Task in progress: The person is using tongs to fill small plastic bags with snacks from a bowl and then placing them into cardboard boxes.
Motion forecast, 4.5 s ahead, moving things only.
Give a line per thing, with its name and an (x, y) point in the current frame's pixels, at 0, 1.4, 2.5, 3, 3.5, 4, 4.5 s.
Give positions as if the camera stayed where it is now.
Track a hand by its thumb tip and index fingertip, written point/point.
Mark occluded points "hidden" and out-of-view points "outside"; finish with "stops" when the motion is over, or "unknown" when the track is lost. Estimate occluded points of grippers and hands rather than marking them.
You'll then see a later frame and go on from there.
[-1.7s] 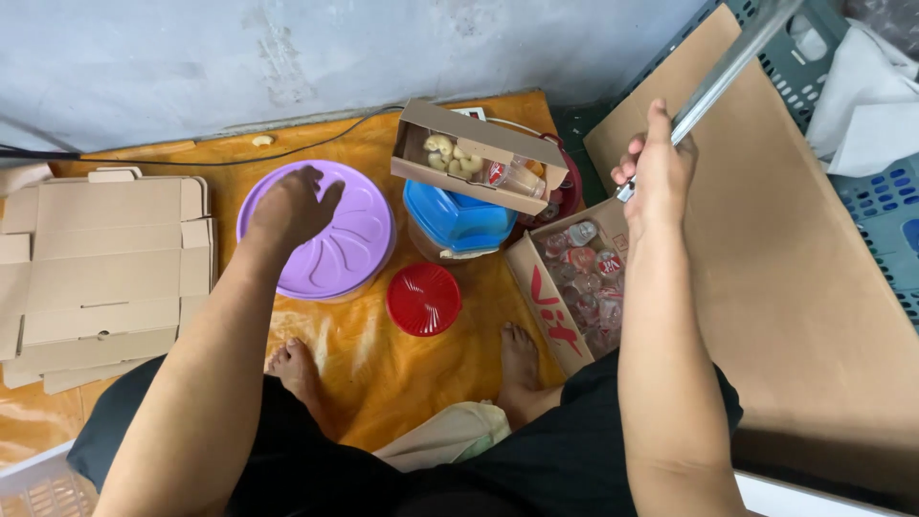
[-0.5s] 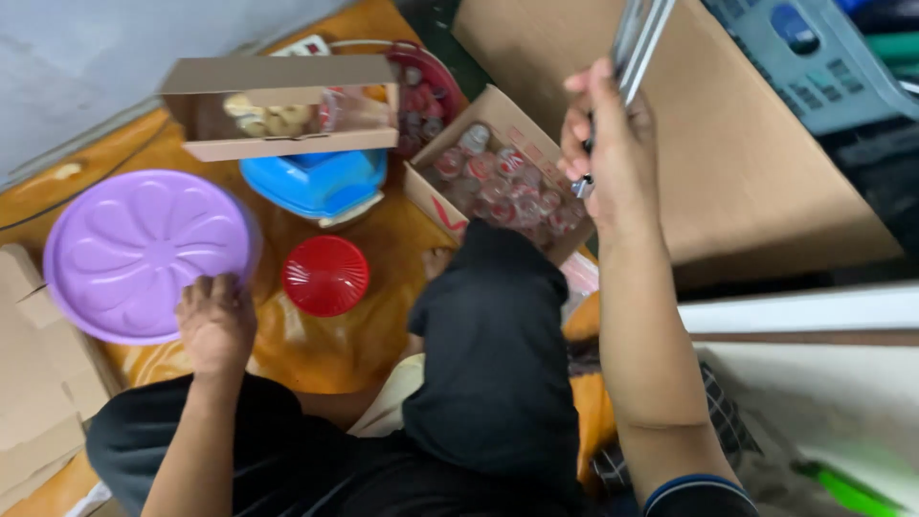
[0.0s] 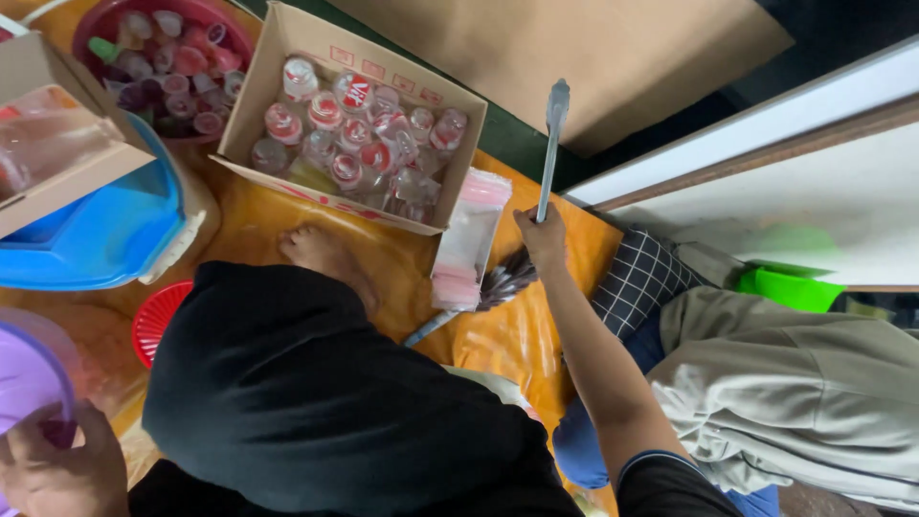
metal tongs: (551, 155) (519, 155) (606, 123) (540, 139) (199, 5) hidden outside
round purple lid: (17, 391) (45, 418) outside outside outside outside outside
small clear zip bag: hidden (482, 197) (523, 168) (487, 72) outside outside outside
left hand: (70, 406)/(63, 420) (69, 414)/(56, 421) (92, 406)/(82, 413) outside outside outside outside
right hand: (518, 212)/(531, 218) (492, 205)/(502, 208) (545, 182)/(553, 189) (530, 83)/(532, 92) outside outside outside

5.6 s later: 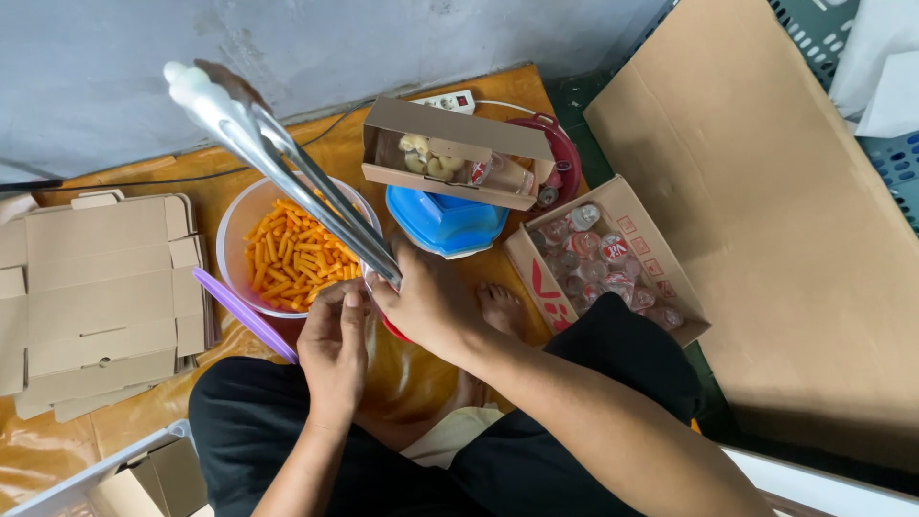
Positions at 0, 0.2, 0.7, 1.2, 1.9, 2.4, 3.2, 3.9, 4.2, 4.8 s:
metal tongs: (294, 175) (262, 212) (271, 235) (289, 224) (352, 236) (374, 250) (351, 250) (340, 256) (321, 283) (355, 245)
small clear zip bag: (365, 292) (364, 310) (355, 303) (349, 291) (243, 252) (272, 259) stops
left hand: (355, 294)/(364, 284) (357, 288)/(363, 291) (351, 305)/(336, 295) (342, 296)/(343, 287) (217, 261)/(216, 261) (248, 269)/(246, 270) stops
right hand: (370, 278)/(385, 271) (361, 297)/(373, 278) (368, 297)/(380, 279) (380, 287)/(390, 269) (392, 263)/(409, 239) (410, 274)/(405, 240) (397, 259)/(389, 244) (393, 282)/(391, 250) (386, 301)/(371, 268) (404, 268)/(400, 229)

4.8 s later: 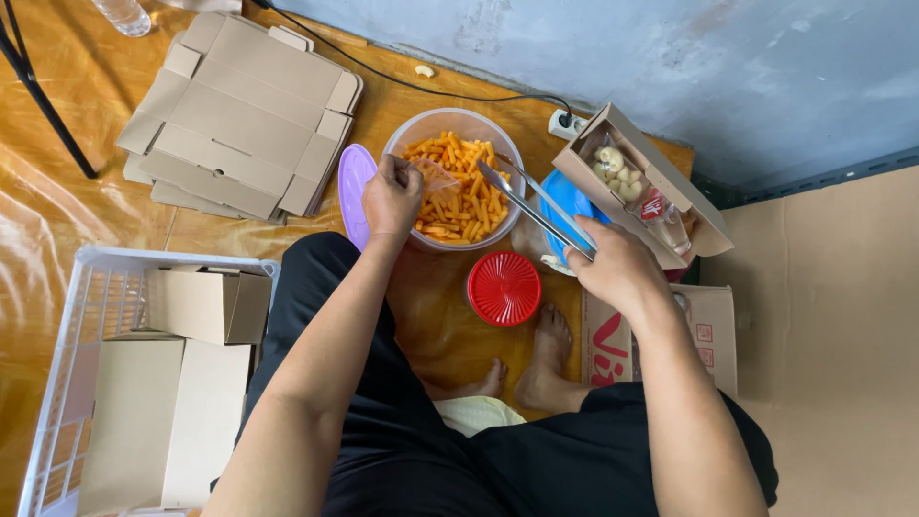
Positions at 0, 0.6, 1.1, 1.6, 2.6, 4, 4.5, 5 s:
metal tongs: (534, 208) (505, 238) (505, 231) (528, 222) (511, 233) (482, 215) (523, 172) (495, 194)
right hand: (570, 252)/(575, 218) (530, 264)/(531, 237) (535, 257)/(532, 234) (583, 261)/(571, 230) (553, 262)/(550, 235) (506, 240)/(510, 219) (565, 223)/(557, 189) (544, 240)/(532, 204)

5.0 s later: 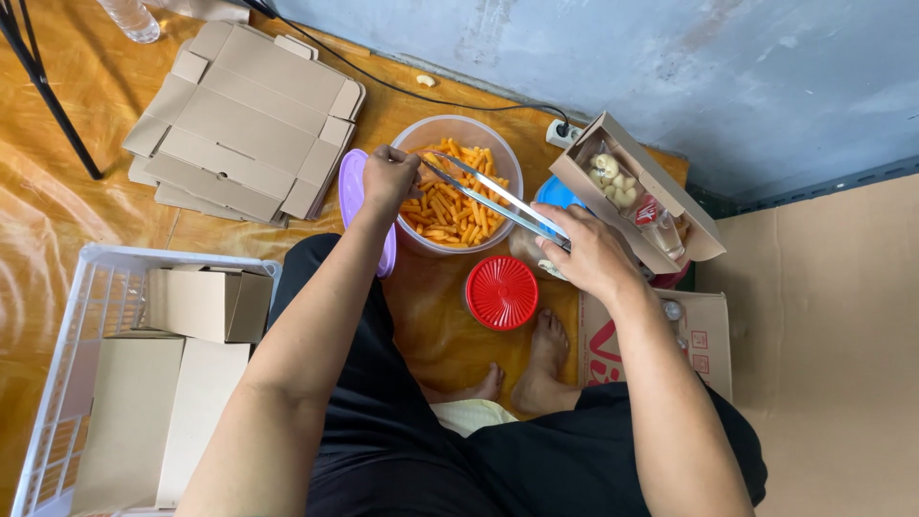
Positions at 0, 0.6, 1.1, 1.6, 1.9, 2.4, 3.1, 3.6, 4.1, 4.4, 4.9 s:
metal tongs: (495, 197) (497, 188) (492, 188) (502, 192) (521, 183) (527, 212) (500, 214) (497, 214) (507, 221) (516, 182) (490, 210)
right hand: (543, 242)/(531, 207) (544, 232)/(529, 198) (541, 231)/(527, 196) (553, 236)/(539, 195) (560, 235)/(562, 198) (559, 244)/(564, 217) (507, 242)/(524, 245) (501, 243)/(518, 242) (518, 243)/(529, 223) (549, 232)/(547, 202) (542, 256)/(526, 219)

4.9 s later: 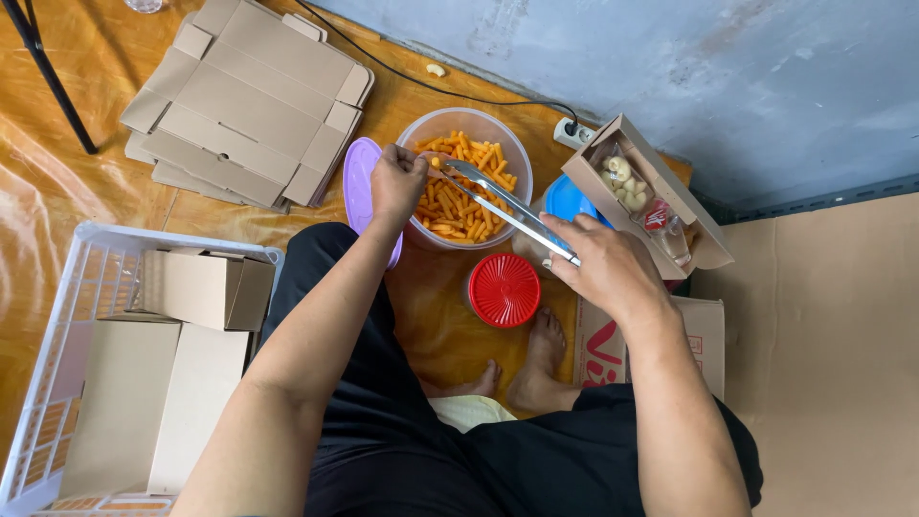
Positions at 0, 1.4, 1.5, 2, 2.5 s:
metal tongs: (507, 208) (521, 204) (520, 204) (551, 193) (520, 209)
right hand: (557, 258)/(542, 220) (540, 237)/(542, 215) (541, 236)/(543, 216) (586, 237)/(582, 209) (567, 252)/(557, 218)

